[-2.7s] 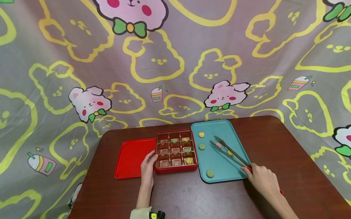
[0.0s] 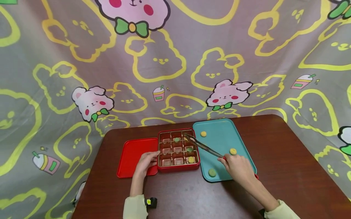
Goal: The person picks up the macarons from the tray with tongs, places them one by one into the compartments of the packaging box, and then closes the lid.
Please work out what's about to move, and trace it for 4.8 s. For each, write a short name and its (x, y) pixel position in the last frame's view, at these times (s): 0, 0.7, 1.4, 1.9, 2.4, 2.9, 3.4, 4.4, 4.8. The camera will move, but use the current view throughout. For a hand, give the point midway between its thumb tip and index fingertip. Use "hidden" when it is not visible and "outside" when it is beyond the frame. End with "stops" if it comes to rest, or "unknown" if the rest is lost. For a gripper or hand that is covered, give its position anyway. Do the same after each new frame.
metal tongs with red handle: (213, 152) (201, 158) (212, 143) (222, 146) (225, 150) (229, 154) (232, 159) (233, 162) (233, 162)
pink macaron: (188, 137) (177, 145) (178, 149) stops
right hand: (223, 163) (210, 168) (219, 155) (230, 157) (236, 162) (240, 166) (242, 170) (243, 173) (243, 173)

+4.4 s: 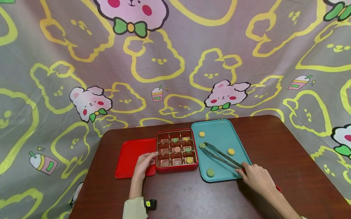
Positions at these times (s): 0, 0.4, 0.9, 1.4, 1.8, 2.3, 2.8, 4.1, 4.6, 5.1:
metal tongs with red handle: (231, 162) (232, 162) (232, 160) (231, 158) (230, 158) (227, 159) (222, 161) (211, 168) (219, 157) (226, 149)
green macaron: (202, 146) (202, 146) (204, 144) (203, 141) (200, 140) (195, 140) (190, 143) (179, 154) (178, 161) (178, 161)
right hand: (241, 173) (241, 173) (243, 172) (243, 170) (241, 170) (237, 170) (234, 172) (223, 179) (230, 169) (236, 162)

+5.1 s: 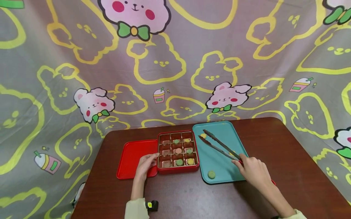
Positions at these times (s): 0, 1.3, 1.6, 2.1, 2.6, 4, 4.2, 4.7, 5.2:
metal tongs with red handle: (227, 151) (227, 150) (227, 151) (227, 151) (227, 150) (218, 147) (219, 147) (223, 147) (228, 147)
yellow macaron: (203, 136) (203, 136) (203, 136) (204, 135) (203, 133) (187, 140) stops
right hand: (237, 164) (236, 162) (235, 162) (235, 162) (235, 162) (227, 158) (227, 158) (231, 158) (237, 158)

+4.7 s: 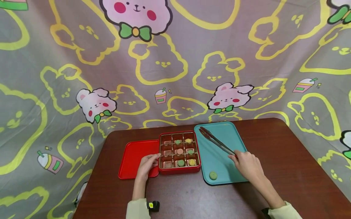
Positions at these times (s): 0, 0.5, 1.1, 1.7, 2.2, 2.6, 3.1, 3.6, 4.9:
metal tongs with red handle: (224, 148) (230, 148) (239, 152) (248, 159) (252, 163) (255, 165) (259, 170) (260, 172) (223, 148)
right hand: (233, 159) (239, 159) (248, 163) (257, 172) (262, 176) (265, 178) (270, 183) (271, 185) (232, 159)

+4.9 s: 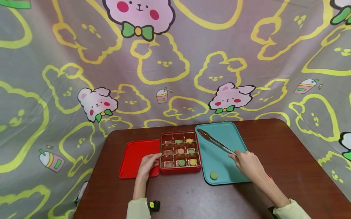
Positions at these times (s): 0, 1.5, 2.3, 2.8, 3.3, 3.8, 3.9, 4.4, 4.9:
metal tongs with red handle: (224, 148) (188, 146) (200, 135) (213, 142) (225, 148) (234, 151) (235, 154) (243, 167) (252, 178)
right hand: (233, 159) (195, 154) (207, 147) (221, 152) (231, 155) (242, 160) (243, 163) (250, 175) (258, 184)

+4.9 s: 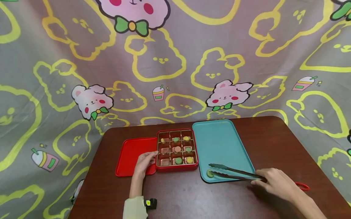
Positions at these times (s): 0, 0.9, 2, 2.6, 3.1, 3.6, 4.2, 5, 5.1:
metal tongs with red handle: (248, 176) (251, 177) (248, 169) (232, 157) (222, 152) (210, 151) (197, 151) (210, 147) (214, 148)
green macaron: (210, 173) (211, 173) (210, 162) (196, 149) (187, 144) (175, 145) (164, 147) (166, 151) (166, 151)
right hand: (254, 182) (256, 183) (253, 176) (238, 165) (229, 160) (214, 159) (201, 158) (214, 155) (219, 155)

